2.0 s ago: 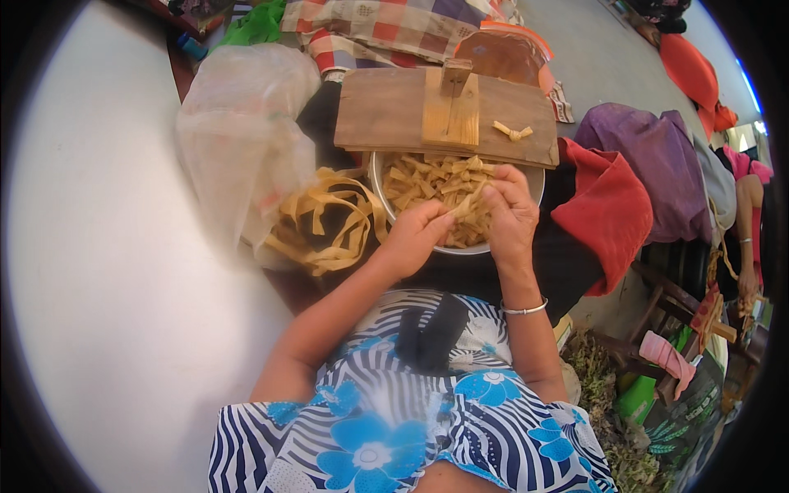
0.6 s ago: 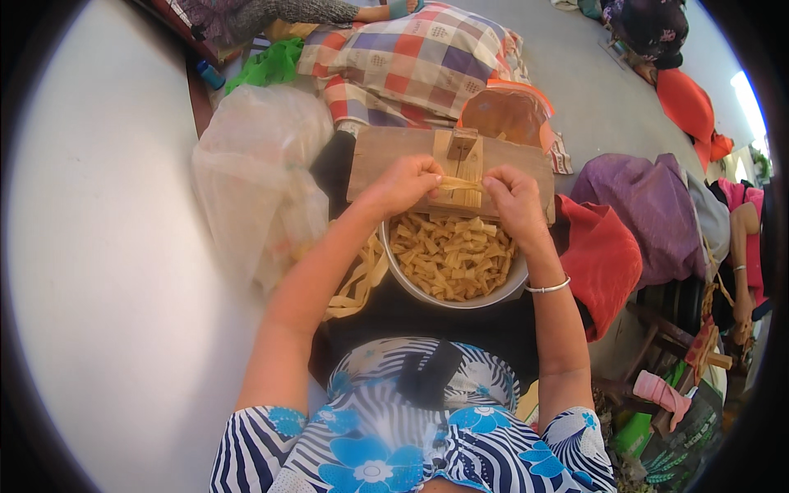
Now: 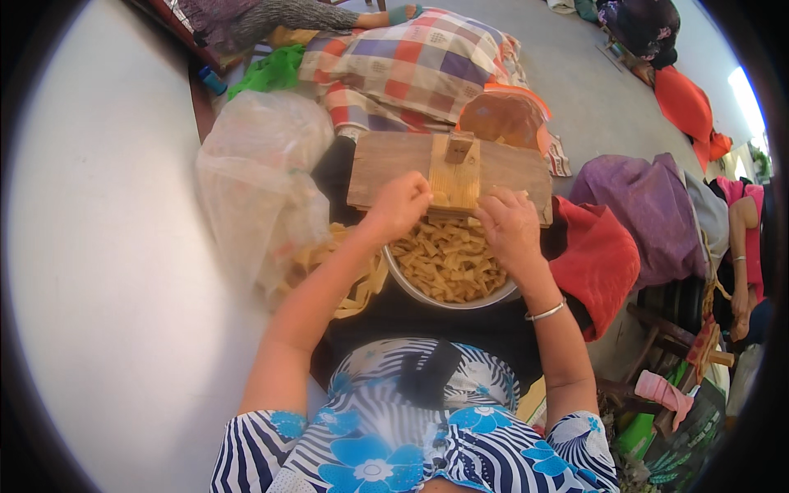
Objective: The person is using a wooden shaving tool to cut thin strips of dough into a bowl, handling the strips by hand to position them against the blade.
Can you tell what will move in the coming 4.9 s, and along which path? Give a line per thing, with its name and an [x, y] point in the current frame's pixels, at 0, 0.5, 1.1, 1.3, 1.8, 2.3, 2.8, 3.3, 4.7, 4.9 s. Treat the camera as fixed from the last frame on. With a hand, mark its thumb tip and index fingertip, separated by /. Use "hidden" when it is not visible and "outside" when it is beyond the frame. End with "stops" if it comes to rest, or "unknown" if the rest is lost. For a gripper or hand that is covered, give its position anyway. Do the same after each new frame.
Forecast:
long pale yellow dough strip: [434, 197] [440, 289] [473, 237] [465, 254] [471, 246] [460, 255] [465, 239] [450, 186] [480, 239] [473, 252]
left hand: [429, 196]/[426, 198] [444, 252]/[443, 263] [467, 254]/[471, 248] [447, 260]/[453, 247] [468, 253]/[465, 244] [445, 270]/[441, 268] [444, 239]/[445, 244] [434, 175]/[432, 178] [476, 259]/[479, 255] [454, 260]/[463, 247]
right hand: [487, 210]/[488, 205] [431, 298]/[426, 298] [478, 232]/[474, 224] [460, 251]/[457, 255] [467, 254]/[462, 248] [507, 231]/[503, 220] [495, 245]/[500, 249] [487, 197]/[490, 200] [480, 239]/[478, 224] [470, 251]/[464, 253]

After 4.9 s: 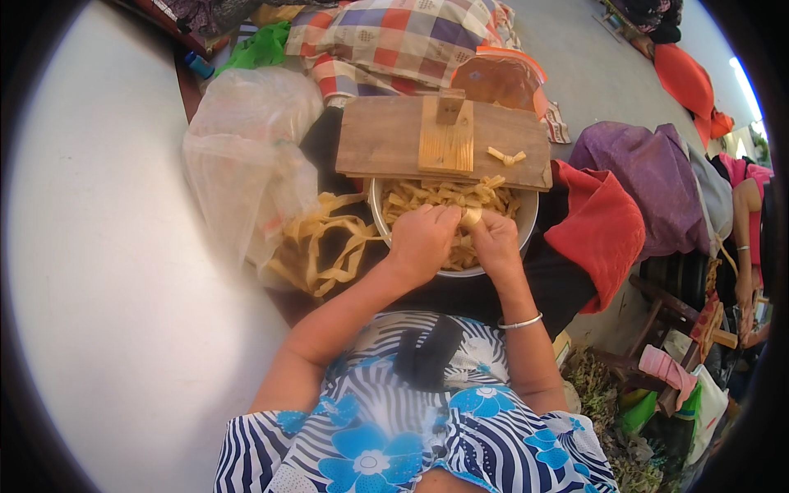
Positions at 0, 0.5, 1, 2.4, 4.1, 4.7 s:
long pale yellow dough strip: [470, 217] [465, 225] [459, 215] [388, 255] [452, 224] [446, 225]
left hand: [450, 226]/[458, 211] [466, 235]/[466, 214] [446, 235]/[444, 238] [431, 201]/[432, 205] [453, 231]/[454, 211] [430, 233]/[427, 232]
right hand: [466, 216]/[460, 219] [466, 229]/[459, 221] [501, 182]/[495, 174] [414, 194]/[426, 188] [449, 229]/[442, 219] [492, 193]/[484, 181]

